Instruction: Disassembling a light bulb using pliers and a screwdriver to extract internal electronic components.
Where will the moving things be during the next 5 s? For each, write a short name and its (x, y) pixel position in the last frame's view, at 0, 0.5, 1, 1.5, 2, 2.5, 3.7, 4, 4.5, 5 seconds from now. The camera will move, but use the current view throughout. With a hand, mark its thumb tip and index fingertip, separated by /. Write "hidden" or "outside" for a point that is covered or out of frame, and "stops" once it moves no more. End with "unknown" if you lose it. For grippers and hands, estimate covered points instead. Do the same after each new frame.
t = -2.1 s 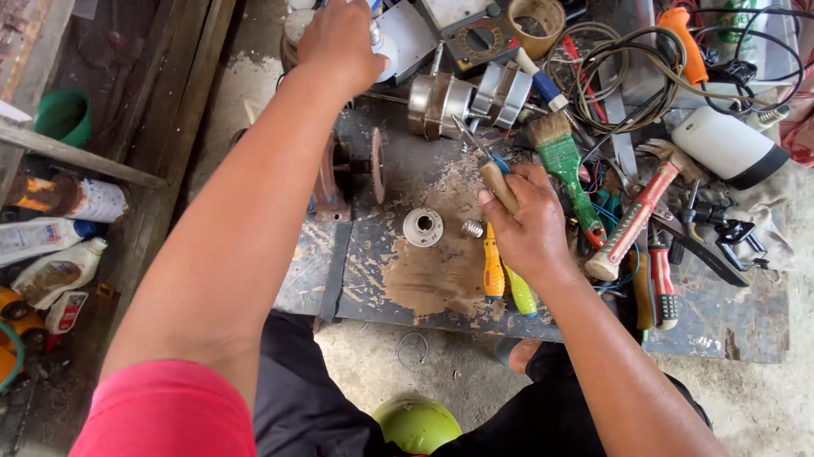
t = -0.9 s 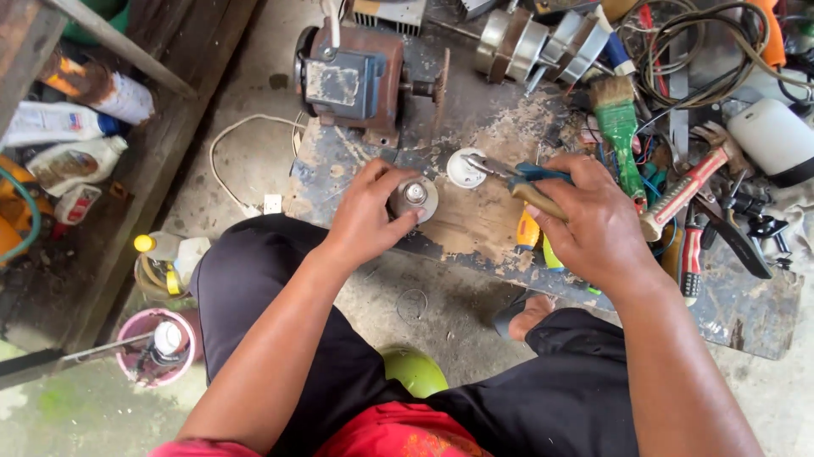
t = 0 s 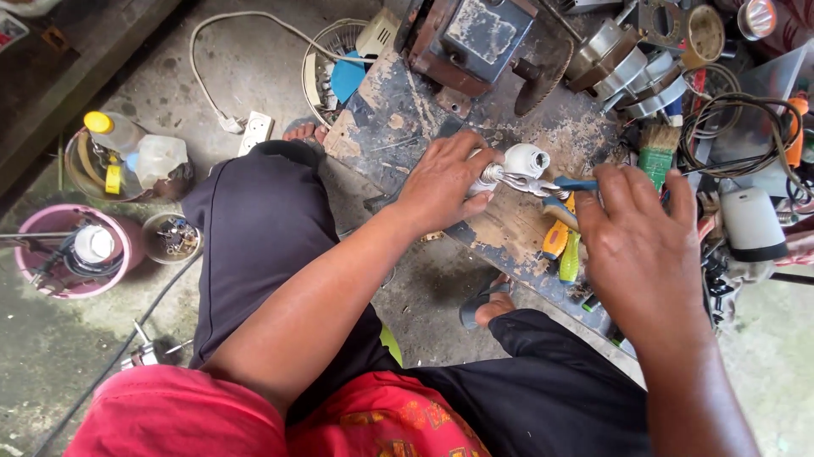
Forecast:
white light bulb body with metal screw base: (485, 180) (492, 181) (494, 182) (499, 187) (498, 189) (498, 190) (506, 186) (508, 179) (522, 203) (523, 217)
pliers with blue and tan handles: (549, 193) (538, 166) (519, 162) (553, 171) (564, 184) (551, 180) (562, 219) (563, 232) (570, 254) (563, 267)
left hand: (478, 197)/(496, 157) (482, 198)/(499, 152) (485, 198)/(498, 151) (482, 208)/(505, 160) (475, 214)/(504, 178) (479, 210)/(508, 178) (514, 204)/(527, 177) (514, 201)/(527, 178) (503, 207)/(539, 195) (503, 208)/(524, 217)
right hand: (591, 219)/(592, 195) (608, 189)/(585, 164) (583, 160)/(583, 153) (594, 186)/(611, 178) (589, 205)/(618, 203) (606, 212)/(614, 215) (555, 231)/(575, 263) (556, 255)/(599, 290) (572, 281)/(597, 306) (556, 282)/(564, 318)

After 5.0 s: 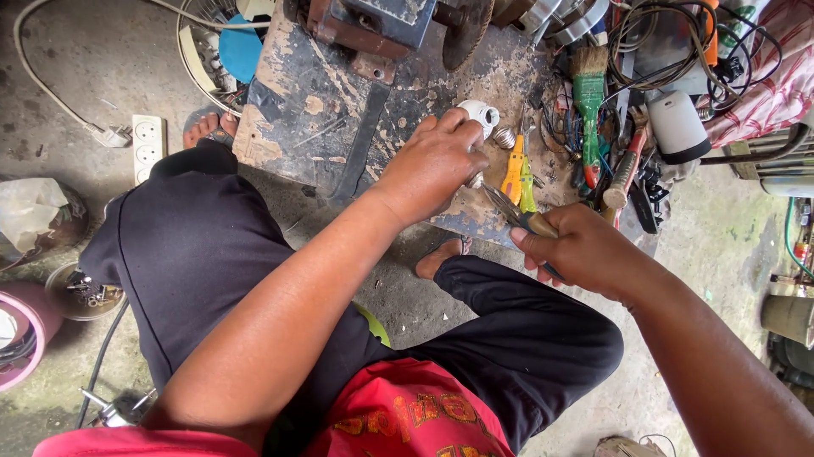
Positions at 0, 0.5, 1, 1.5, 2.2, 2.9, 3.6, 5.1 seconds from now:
white light bulb body with metal screw base: (472, 175) (453, 142) (449, 140) (453, 143) (459, 149) (454, 142) (449, 137) (457, 142)
pliers with blue and tan handles: (521, 218) (490, 198) (498, 190) (519, 189) (523, 185) (488, 133) (501, 134) (518, 171)
left hand: (450, 169)/(473, 175) (454, 158)/(467, 140) (460, 160)/(470, 137) (459, 165)/(478, 145) (450, 171)/(478, 150) (462, 160)/(467, 137) (455, 151)/(462, 132) (466, 165)/(471, 142)
right hand: (517, 235)/(530, 268) (473, 196)/(478, 233) (498, 207)/(532, 238) (523, 210)/(554, 228) (531, 210)/(553, 221) (516, 150)/(553, 132) (504, 155)/(540, 153) (528, 176)/(516, 191)

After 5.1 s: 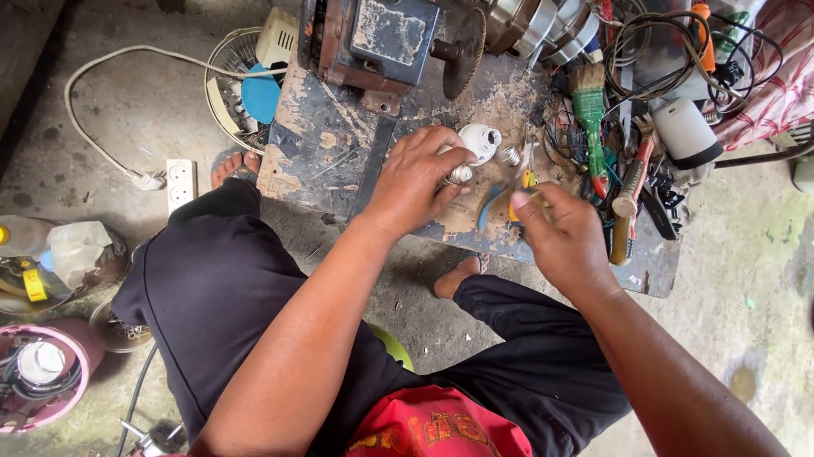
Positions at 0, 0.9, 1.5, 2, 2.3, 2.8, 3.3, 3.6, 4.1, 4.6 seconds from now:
white light bulb body with metal screw base: (454, 170) (455, 170) (457, 183) (454, 185) (452, 188) (450, 191) (449, 193) (451, 196) (446, 192) (441, 186)
pliers with blue and tan handles: (511, 193) (505, 235) (498, 246) (498, 248) (491, 249) (483, 255) (496, 253) (495, 251) (497, 246) (489, 238)
left hand: (465, 190)/(467, 169) (457, 194)/(465, 147) (472, 215)/(471, 174) (465, 209)/(482, 182) (460, 212)/(479, 186) (444, 207)/(472, 198) (440, 208)/(466, 205) (440, 208)/(463, 205) (440, 208)/(460, 202) (447, 206)/(462, 192)
right hand: (520, 197)/(511, 211) (517, 238)/(510, 255) (486, 274)/(508, 280) (495, 283)/(503, 282) (491, 276)/(483, 269) (487, 269)/(496, 278) (487, 262)/(515, 285) (488, 261)/(518, 282) (495, 252)/(509, 269) (477, 249)/(497, 264)

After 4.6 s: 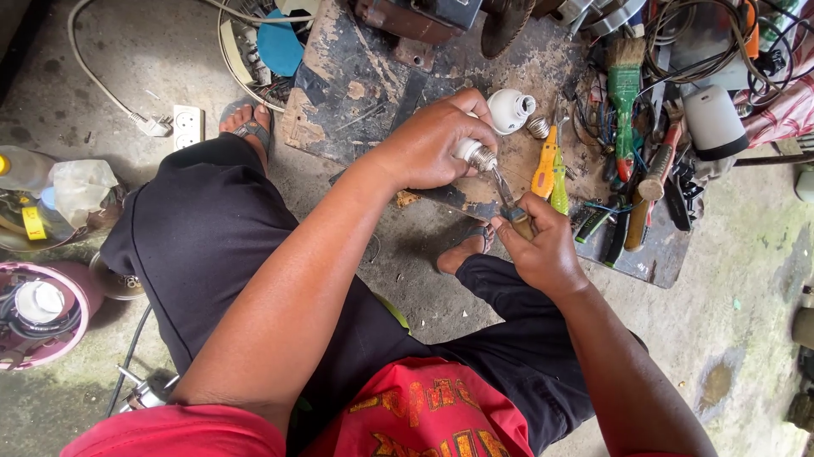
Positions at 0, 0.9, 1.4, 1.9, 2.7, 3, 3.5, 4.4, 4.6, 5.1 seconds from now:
white light bulb body with metal screw base: (469, 149) (458, 122) (458, 111) (464, 118) (463, 133) (472, 148) (473, 138) (478, 156) (480, 151) (470, 140)
pliers with blue and tan handles: (511, 211) (492, 184) (501, 164) (523, 166) (513, 198) (517, 207) (510, 223) (498, 239) (499, 235) (499, 226)
left hand: (472, 171)/(491, 157) (473, 151)/(484, 123) (487, 129)/(482, 99) (478, 145)/(485, 108) (466, 158)/(485, 136) (456, 167)/(492, 150) (502, 139)/(503, 127) (504, 165)/(509, 151) (500, 157)/(503, 149) (486, 145)/(477, 144)
right hand: (497, 221)/(517, 238) (475, 189)/(479, 192) (507, 148)/(515, 150) (515, 173)/(508, 168) (499, 220)/(509, 220) (513, 232)/(526, 236) (493, 237)/(508, 251) (485, 250)/(485, 251) (490, 246)/(489, 244) (500, 243)/(506, 217)

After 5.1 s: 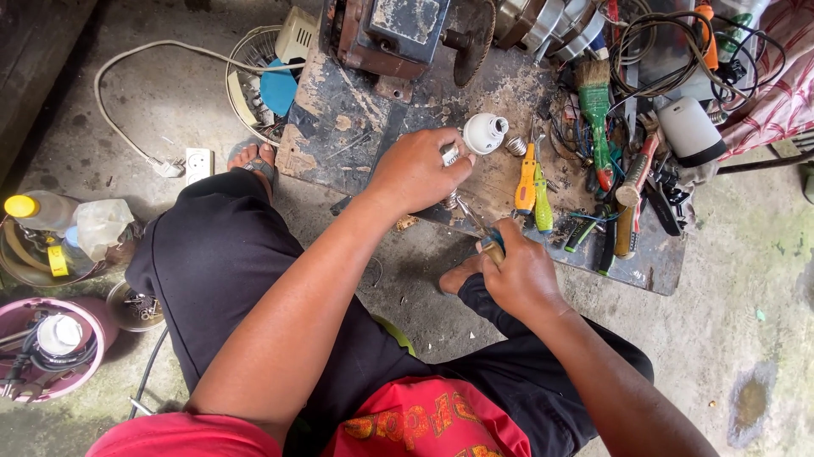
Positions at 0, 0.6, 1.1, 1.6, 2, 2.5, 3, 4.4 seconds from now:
white light bulb body with metal screw base: (450, 163) (453, 157) (445, 152) (449, 151) (447, 151) (446, 153) (446, 141) (439, 159)
pliers with blue and tan handles: (488, 240) (500, 234) (512, 216) (516, 208) (506, 220) (508, 227) (505, 215) (496, 225)
left hand: (464, 165)/(458, 166) (471, 155)/(480, 140) (458, 136)/(473, 118) (463, 136)/(482, 117) (461, 136)/(476, 115) (459, 135)/(475, 112) (458, 112)/(466, 90) (457, 142)/(477, 116)
right hand: (491, 256)/(495, 232) (486, 244)/(511, 241) (517, 233)/(523, 225) (513, 221)/(524, 213) (494, 234)/(512, 245) (500, 232)/(516, 236) (499, 230)/(503, 220) (489, 239)/(498, 239)

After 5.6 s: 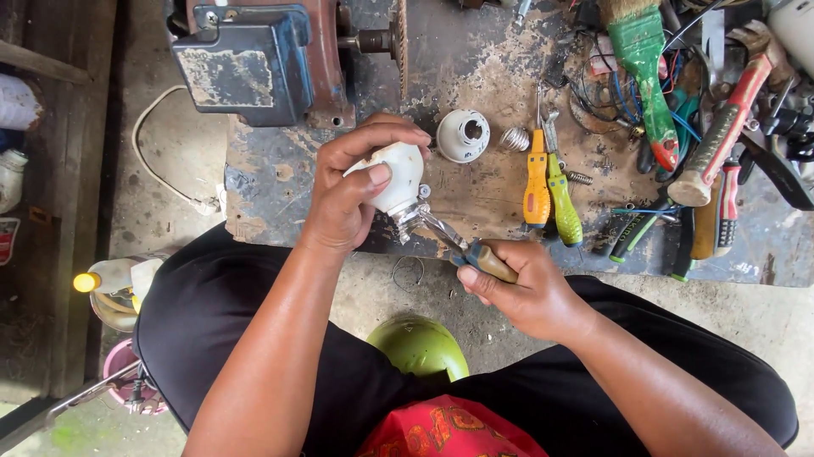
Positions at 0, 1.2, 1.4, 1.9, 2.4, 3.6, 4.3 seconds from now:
white light bulb body with metal screw base: (393, 179) (446, 168) (435, 141) (393, 173) (384, 169) (386, 169) (394, 164)
pliers with blue and tan handles: (468, 251) (497, 209) (493, 189) (494, 204) (484, 206) (480, 220) (474, 209)
left hand: (387, 179)/(424, 139) (410, 128)/(476, 113) (390, 111)/(439, 76) (383, 168)/(394, 116) (373, 147)/(382, 122) (374, 130)/(401, 123) (380, 121)/(406, 127)
right hand: (466, 271)/(475, 300) (486, 223)/(478, 251) (490, 197)/(481, 221) (494, 224)/(506, 208) (491, 220)/(504, 201) (481, 235)/(494, 242) (476, 228)/(497, 224)

